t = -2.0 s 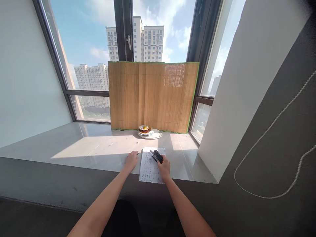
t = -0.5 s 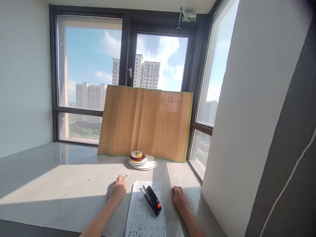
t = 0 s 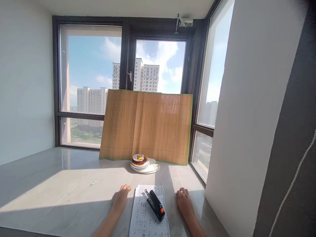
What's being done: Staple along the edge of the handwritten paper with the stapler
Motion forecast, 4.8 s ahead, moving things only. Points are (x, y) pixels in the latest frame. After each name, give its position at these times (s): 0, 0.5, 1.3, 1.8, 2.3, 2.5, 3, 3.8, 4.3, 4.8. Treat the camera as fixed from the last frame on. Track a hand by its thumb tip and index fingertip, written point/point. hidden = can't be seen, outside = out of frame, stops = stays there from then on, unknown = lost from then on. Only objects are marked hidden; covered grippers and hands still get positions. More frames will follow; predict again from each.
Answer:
black stapler with orange button: (156, 205) (156, 205) (153, 203) (153, 206) (154, 206) (155, 205) (149, 212) (156, 207) (164, 208) (164, 208)
handwritten paper: (149, 213) (149, 213) (149, 213) (149, 213) (149, 213) (149, 213) (149, 213) (149, 213) (169, 224) (159, 214)
left hand: (126, 192)/(131, 193) (127, 194)/(132, 194) (140, 200)/(145, 201) (144, 203)/(144, 207) unknown
right hand: (181, 196)/(175, 194) (175, 195)/(169, 186) (155, 206)/(150, 196) (155, 211)/(150, 201) (154, 209)/(153, 200) (156, 207)/(155, 198) (151, 214)/(150, 205) (156, 212)/(153, 201) (176, 195)/(172, 192) (160, 193)/(157, 187)

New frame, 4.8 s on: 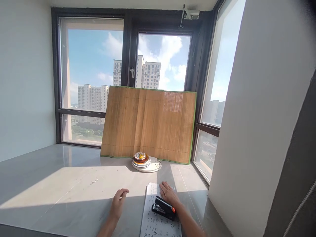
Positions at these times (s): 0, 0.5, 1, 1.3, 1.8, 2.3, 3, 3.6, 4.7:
black stapler with orange button: (164, 208) (164, 208) (164, 208) (164, 208) (157, 213) (181, 200) (173, 198) (167, 196) (166, 196)
handwritten paper: (161, 213) (125, 216) (143, 218) (153, 220) (153, 218) (153, 218) (156, 218) (159, 223) hidden
left hand: (127, 190)/(128, 192) (105, 193)/(106, 193) (113, 193)/(113, 195) (136, 205)/(140, 202) (138, 210)/(143, 203) (138, 207)/(141, 204) (164, 213)/(168, 203) (168, 218)/(173, 207) unknown
right hand: (162, 192)/(159, 185) (132, 191)/(131, 184) (148, 192)/(144, 185) (156, 193)/(152, 188) (153, 212)/(152, 199) (180, 199)/(177, 190) (177, 198)/(172, 188) (174, 200)/(168, 191) (175, 200)/(166, 191)

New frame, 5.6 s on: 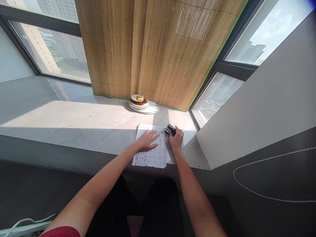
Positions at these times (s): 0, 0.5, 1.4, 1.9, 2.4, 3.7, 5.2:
black stapler with orange button: (171, 130) (171, 130) (151, 139) (151, 138) (150, 138) (152, 136) (154, 139)
left hand: (157, 145)/(160, 136) (148, 138)/(151, 135) (140, 131)/(141, 131) (137, 128)/(140, 130) (138, 129)/(140, 133) (138, 130)/(139, 131) (141, 133)/(140, 137)
right hand: (172, 133)/(173, 127) (171, 132)/(173, 131) (159, 135)/(156, 135) (160, 136)/(156, 134) (150, 138)/(151, 133) (154, 137)/(151, 132) (171, 127)/(169, 127)

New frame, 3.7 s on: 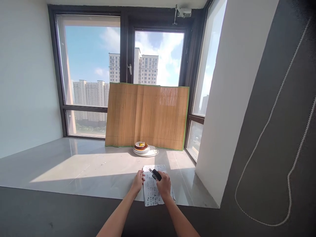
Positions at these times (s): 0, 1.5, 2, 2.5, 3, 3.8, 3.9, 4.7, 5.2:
left hand: (144, 171)/(144, 172) (147, 172)/(146, 178) (138, 169)/(141, 167) (140, 167)/(141, 166) (139, 177)/(143, 177) (142, 180)/(147, 176) (143, 180)/(147, 175) (148, 175)/(150, 174) (147, 175)/(148, 174)
right hand: (158, 176)/(156, 172) (172, 166)/(171, 166) (173, 175)/(171, 176) (172, 175)/(171, 176) (173, 172)/(171, 172) (159, 182)/(159, 179) (160, 182)/(159, 179) (160, 183)/(159, 178) (161, 182)/(159, 175)

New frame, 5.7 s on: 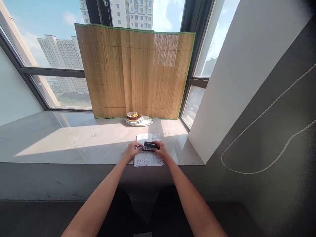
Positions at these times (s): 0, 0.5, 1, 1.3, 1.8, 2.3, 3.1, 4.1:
black stapler with orange button: (151, 146) (153, 144) (150, 148) (160, 153) (166, 153) (166, 153) (166, 153) hidden
handwritten paper: (149, 151) (149, 151) (149, 151) (157, 151) (162, 152) (130, 158) (150, 155) (150, 153)
left hand: (143, 147)/(143, 146) (141, 144)/(142, 143) (143, 148)/(142, 145) (125, 146)/(124, 146) (121, 146)/(122, 147) (117, 140)/(119, 147) (138, 150)/(140, 148) (137, 151)/(141, 147)
right hand: (153, 148)/(151, 143) (155, 146)/(154, 141) (151, 149)/(150, 144) (162, 154)/(160, 148) (161, 137)/(162, 133) (132, 141)/(133, 134) (149, 139)/(151, 134) unknown

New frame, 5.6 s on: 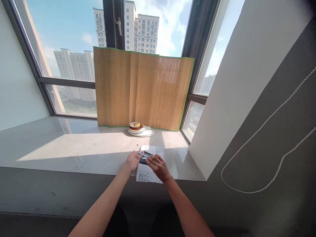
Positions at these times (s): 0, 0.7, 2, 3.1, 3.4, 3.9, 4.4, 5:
black stapler with orange button: (147, 158) (151, 158) (156, 159) stops
left hand: (136, 150)/(140, 151) (145, 161)/(145, 165) (141, 152)/(142, 158) (140, 153)/(143, 154) (142, 154)/(144, 154) (139, 155)/(144, 155) (143, 156)/(145, 154) (146, 155)/(147, 154)
right hand: (150, 162)/(144, 161) (148, 160)/(147, 155) (171, 148)/(170, 149) (172, 148)/(170, 146) (167, 148)/(167, 146) (156, 161)/(155, 156) stops

